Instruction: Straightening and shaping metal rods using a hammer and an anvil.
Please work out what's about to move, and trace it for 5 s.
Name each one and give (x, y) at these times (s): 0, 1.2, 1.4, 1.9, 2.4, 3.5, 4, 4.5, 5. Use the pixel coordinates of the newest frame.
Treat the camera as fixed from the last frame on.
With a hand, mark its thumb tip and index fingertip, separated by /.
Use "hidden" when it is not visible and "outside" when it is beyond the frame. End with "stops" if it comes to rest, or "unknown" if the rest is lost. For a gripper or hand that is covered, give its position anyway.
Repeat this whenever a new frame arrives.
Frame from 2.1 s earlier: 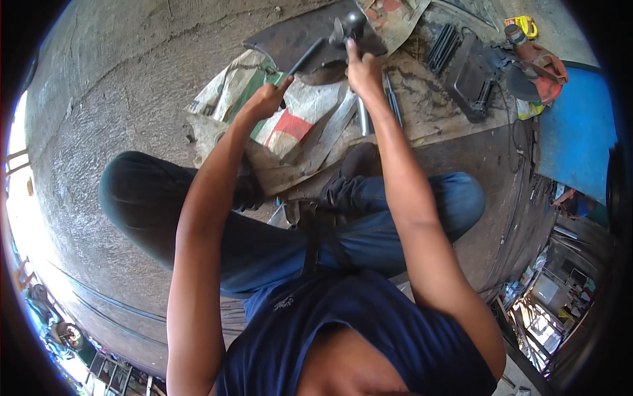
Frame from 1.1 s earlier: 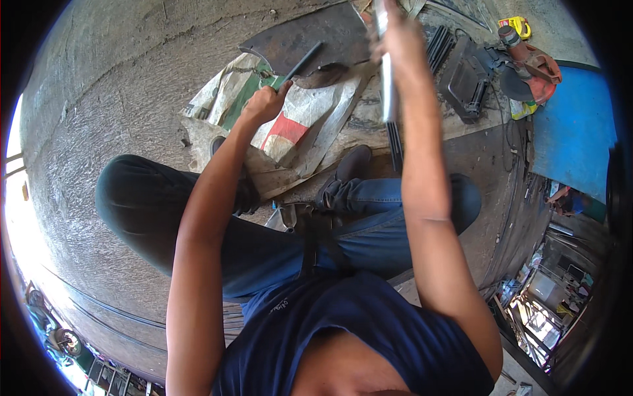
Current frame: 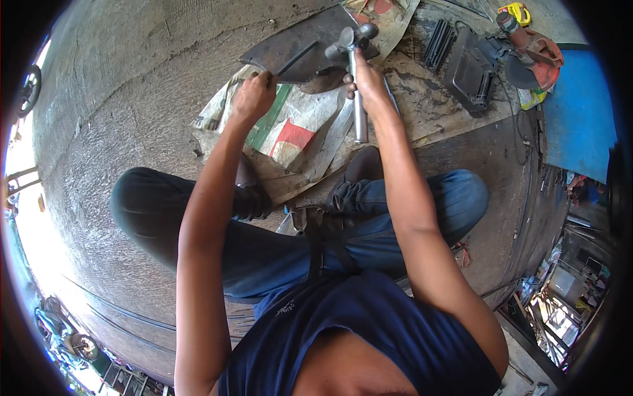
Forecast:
ball-peen hammer with steel handle: (356, 74) (372, 58) (361, 53) (353, 54) (346, 51) (339, 56) (340, 56) (343, 60) (348, 59)
dark metal rod: (276, 75) (287, 64) (288, 63) (288, 63) (290, 70) (295, 79) (279, 75) (280, 73) (278, 79)
left hand: (276, 79)/(270, 79) (281, 72)/(287, 55) (283, 72)/(287, 55) (271, 82)/(255, 85) (270, 102)/(263, 106) (278, 99)/(275, 113) (275, 85)/(262, 88) (271, 83)/(264, 84) (275, 84)/(264, 90)
right hand: (357, 49)/(351, 69) (366, 36)/(362, 59) (354, 32)/(354, 57) (346, 31)/(349, 50) (342, 31)/(343, 48) (329, 36)/(333, 56) (331, 38)/(336, 56) (333, 38)/(336, 58) (339, 38)/(341, 58)

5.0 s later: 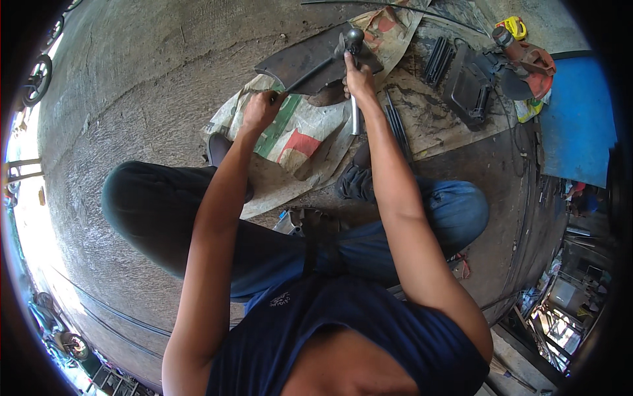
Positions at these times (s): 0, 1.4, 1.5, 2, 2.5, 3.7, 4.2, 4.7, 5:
ball-peen hammer with steel handle: (353, 73) (363, 80) (361, 80) (342, 74) (391, 42) (345, 74) (400, 31) (362, 84) (355, 84)
right hand: (345, 53)/(347, 72) (352, 58)/(359, 80) (356, 60)/(357, 82) (330, 57)/(341, 75) outside/(388, 1) (331, 56)/(343, 77) outside (361, 64)/(357, 83) (354, 64)/(349, 82)

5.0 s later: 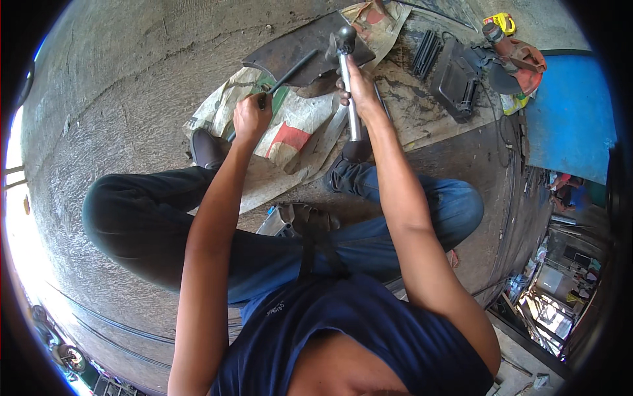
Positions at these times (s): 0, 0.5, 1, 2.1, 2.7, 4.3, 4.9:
ball-peen hammer with steel handle: (348, 75) (338, 66) (370, 33) (342, 70) (343, 77) (434, 14) (358, 76)
right hand: (348, 55)/(342, 73) (334, 47)/(335, 70) outside/(371, 8) (339, 49)/(339, 71) (357, 51)/(365, 69) unknown

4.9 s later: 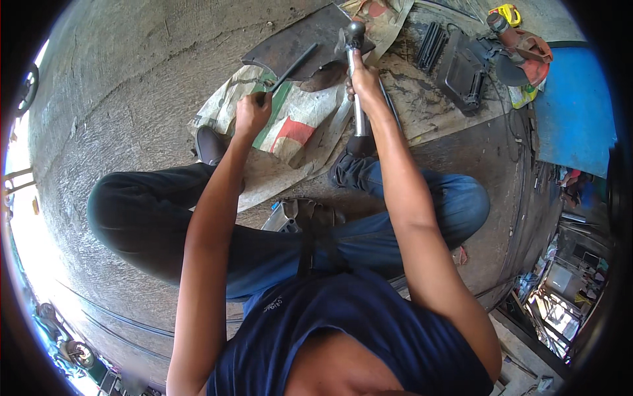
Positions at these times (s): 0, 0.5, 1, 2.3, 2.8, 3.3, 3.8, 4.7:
ball-peen hammer with steel handle: (356, 69) (336, 63) (427, 2) (358, 38) (338, 68) (347, 68) (328, 57) (345, 67)
right hand: (356, 48)/(350, 72) (333, 43)/(333, 66) unknown

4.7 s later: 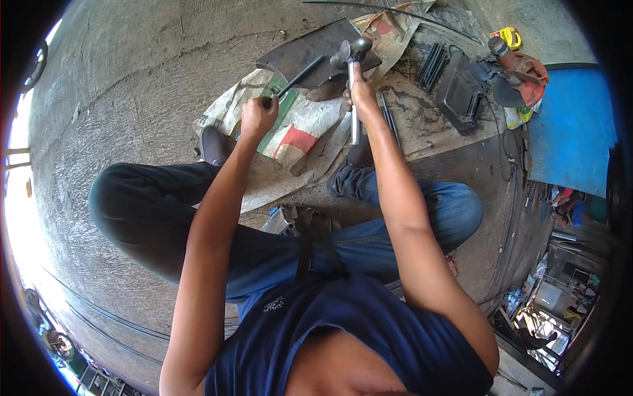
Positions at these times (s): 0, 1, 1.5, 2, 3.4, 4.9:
ball-peen hammer with steel handle: (354, 81) (424, 37) (359, 75) (346, 69) (351, 80) (348, 73)
right hand: (354, 62)/(349, 84) outside (359, 56)/(355, 80) (344, 49)/(340, 74) (345, 61)/(345, 87) (349, 53)/(345, 76)

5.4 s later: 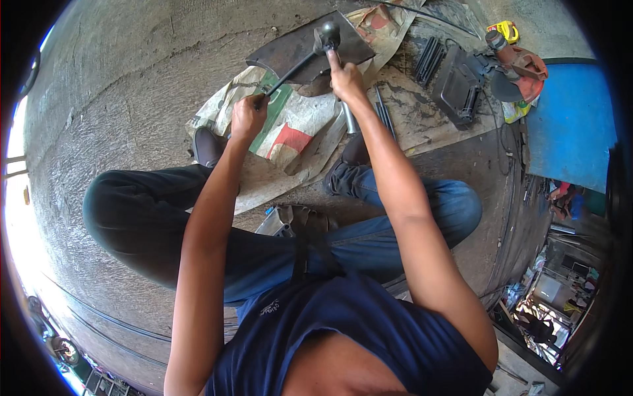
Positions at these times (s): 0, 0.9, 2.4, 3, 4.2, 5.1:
ball-peen hammer with steel handle: (337, 67) (339, 75) (338, 72) (349, 71) (353, 77) (354, 51)
right hand: (331, 49)/(338, 75) (325, 58)/(337, 77) (330, 48)/(339, 68) (347, 51)/(342, 76) (348, 58)/(344, 78) (359, 29)/(345, 54)

